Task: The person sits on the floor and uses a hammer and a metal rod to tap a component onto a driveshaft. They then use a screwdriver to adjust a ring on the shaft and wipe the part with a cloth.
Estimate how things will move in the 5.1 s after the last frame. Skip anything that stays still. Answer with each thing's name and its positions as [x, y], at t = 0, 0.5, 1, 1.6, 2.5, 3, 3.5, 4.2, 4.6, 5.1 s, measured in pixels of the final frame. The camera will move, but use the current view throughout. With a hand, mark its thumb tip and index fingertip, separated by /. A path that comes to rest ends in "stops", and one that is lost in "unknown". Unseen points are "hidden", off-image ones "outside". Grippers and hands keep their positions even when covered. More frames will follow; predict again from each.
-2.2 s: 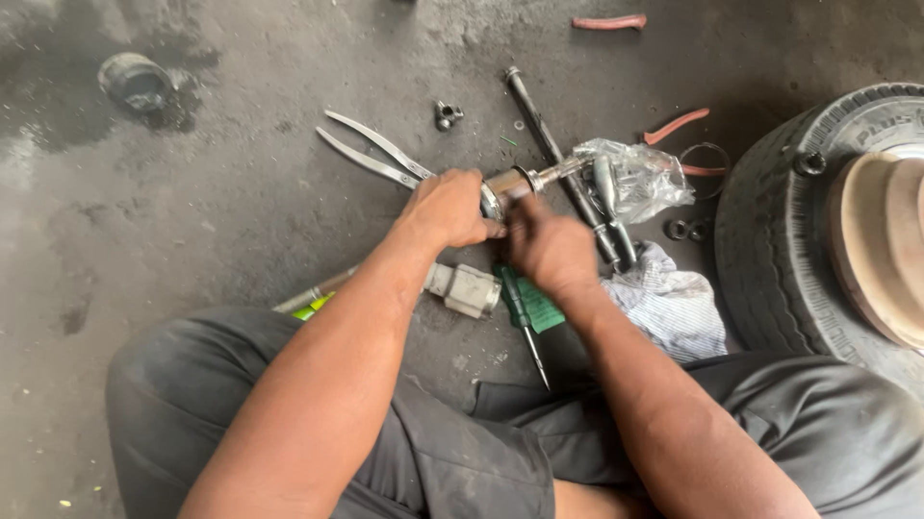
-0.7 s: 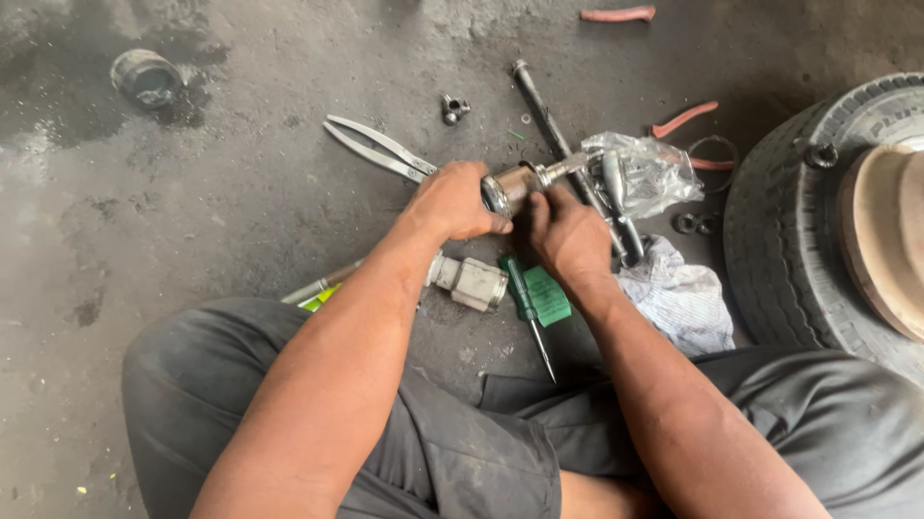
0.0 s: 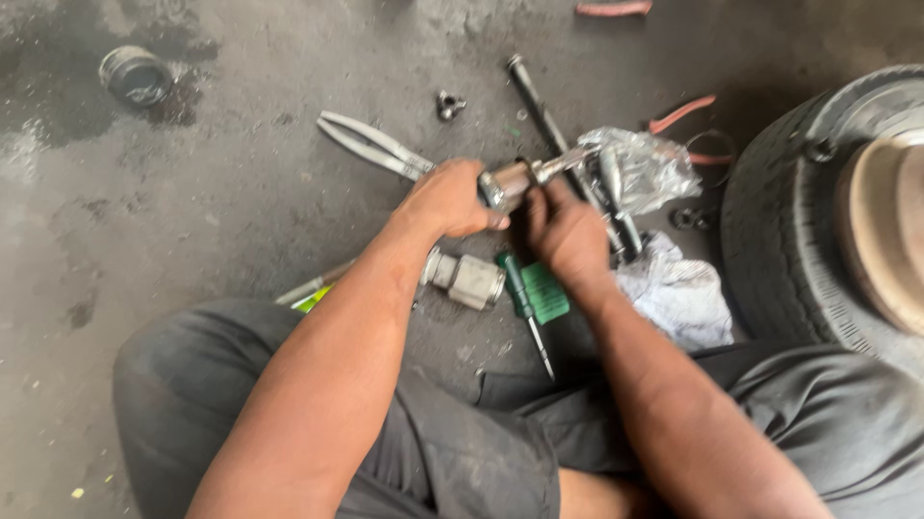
left hand: [501, 225]/[477, 186] [503, 224]/[478, 187] [499, 228]/[475, 188] [503, 222]/[481, 186] [503, 229]/[479, 176] [504, 224]/[483, 163] [506, 232]/[484, 169] stops

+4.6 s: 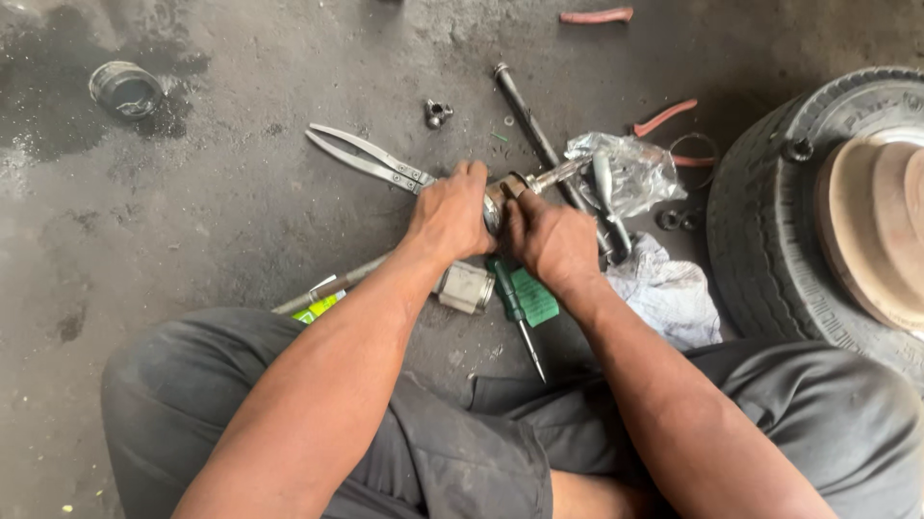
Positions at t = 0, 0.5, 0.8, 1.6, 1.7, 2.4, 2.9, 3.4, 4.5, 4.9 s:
right hand: [515, 196]/[523, 197] [523, 194]/[527, 197] [518, 207]/[521, 214] [510, 206]/[519, 204] [518, 194]/[530, 203] [515, 196]/[524, 201] [523, 189]/[531, 191] [527, 201]/[532, 196] [516, 183]/[516, 160] [532, 194]/[531, 164]

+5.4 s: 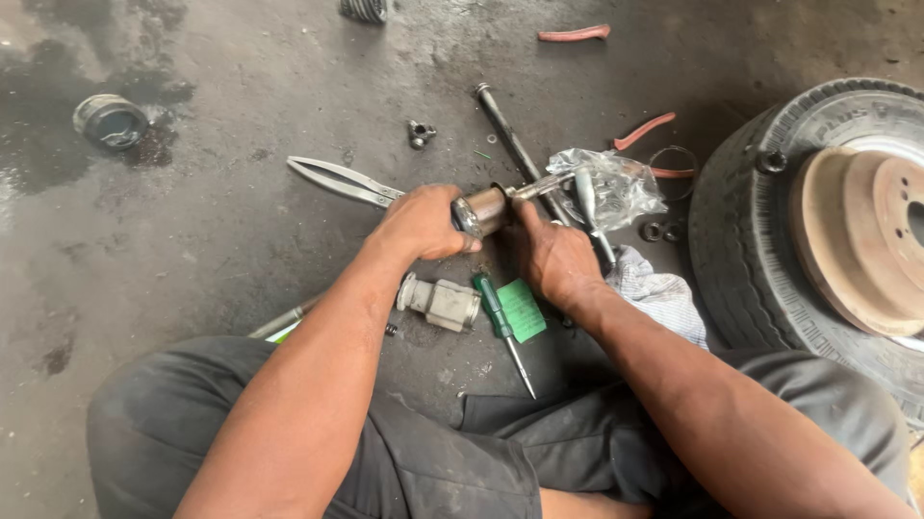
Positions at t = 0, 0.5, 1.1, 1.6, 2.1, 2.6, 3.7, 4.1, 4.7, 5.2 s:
left hand: [478, 250]/[456, 202] [474, 253]/[460, 202] [462, 247]/[458, 190] [486, 231]/[460, 178] [478, 250]/[462, 185] [482, 253]/[458, 183] [488, 248]/[457, 191] [484, 244]/[459, 190] [487, 246]/[457, 190] [485, 237]/[463, 187]
right hand: [516, 234]/[517, 204] [509, 220]/[511, 190] [516, 210]/[514, 182] [517, 206]/[516, 178] [519, 219]/[518, 195] [515, 196]/[512, 173] [507, 209]/[508, 179] [501, 221]/[504, 185] [516, 206]/[520, 198] [501, 225]/[507, 217]

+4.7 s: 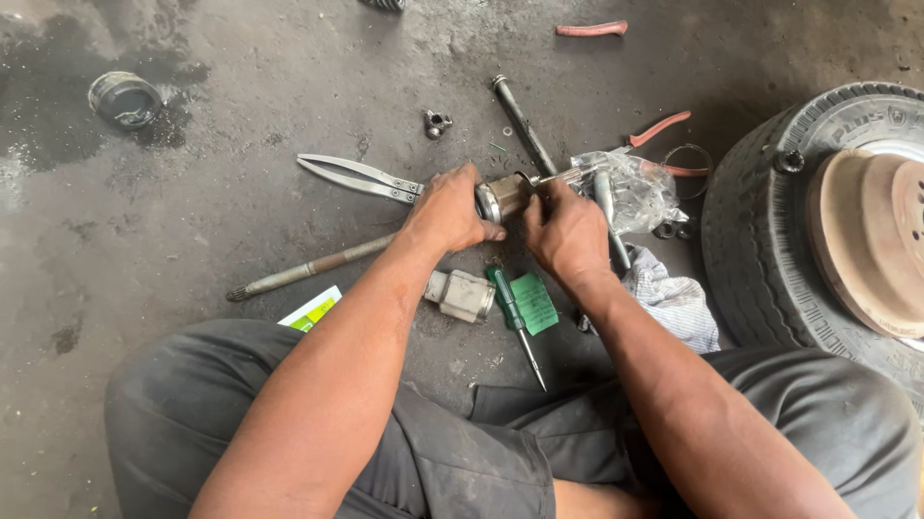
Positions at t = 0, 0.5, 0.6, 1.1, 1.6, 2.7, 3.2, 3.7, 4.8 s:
right hand: [528, 198]/[532, 190] [512, 216]/[519, 209] [522, 201]/[526, 196] [519, 201]/[525, 200] [515, 206]/[517, 207] [518, 209]/[520, 205] [526, 199]/[537, 193] [538, 186]/[541, 180] [518, 196]/[521, 183]

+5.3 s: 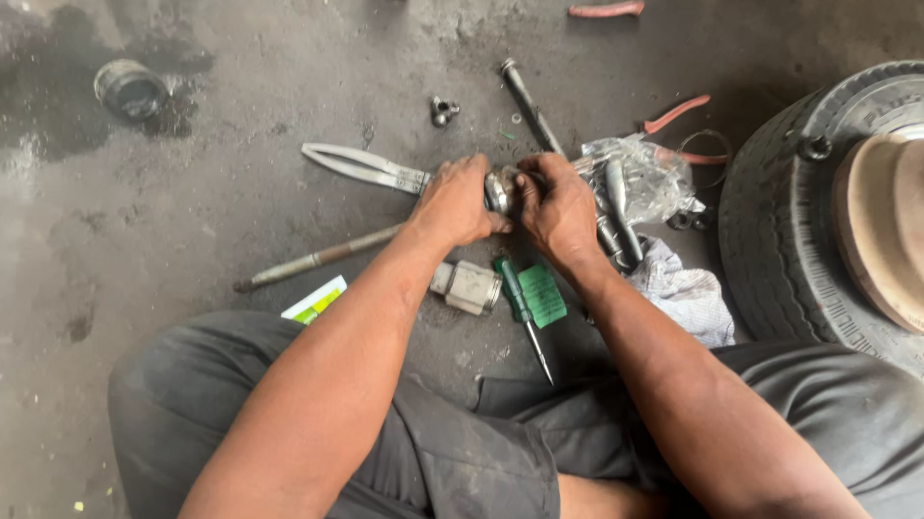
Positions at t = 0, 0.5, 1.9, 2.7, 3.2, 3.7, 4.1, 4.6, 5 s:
right hand: [524, 174]/[526, 165] [531, 190]/[535, 182] [528, 186]/[529, 174] [541, 180]/[543, 164] [536, 196]/[541, 164] [527, 193]/[533, 172] [516, 203]/[518, 174] [521, 180]/[521, 154] [532, 184]/[543, 147]

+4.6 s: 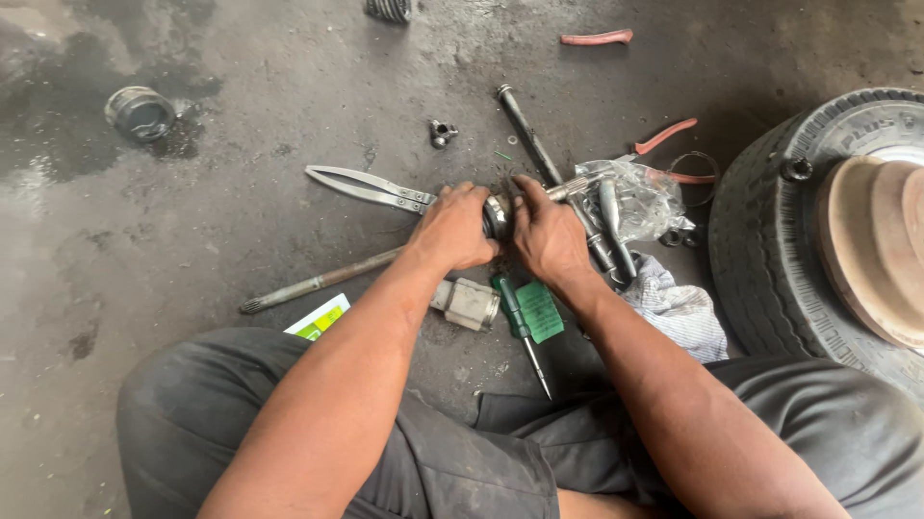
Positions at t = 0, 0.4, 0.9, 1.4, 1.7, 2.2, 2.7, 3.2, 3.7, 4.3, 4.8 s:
small piece of sandpaper: hidden hidden [521, 208] [526, 203] [533, 193] [531, 196] [535, 193] [525, 193] [532, 191] [530, 196] [523, 200]
left hand: [491, 250]/[481, 197] [507, 248]/[489, 199] [499, 247]/[481, 200] [500, 244]/[484, 190] [502, 250]/[486, 201] [502, 242]/[487, 198] [502, 245]/[479, 182] [501, 233]/[476, 182] stops
right hand: [520, 200]/[520, 175] [531, 204]/[541, 169] [516, 232]/[520, 189] [524, 221]/[525, 178] [539, 203]/[542, 169] [527, 213]/[531, 176] [543, 209]/[543, 174] [527, 213]/[534, 172] [522, 219]/[529, 174] [537, 220]/[548, 168] [517, 231]/[523, 182]

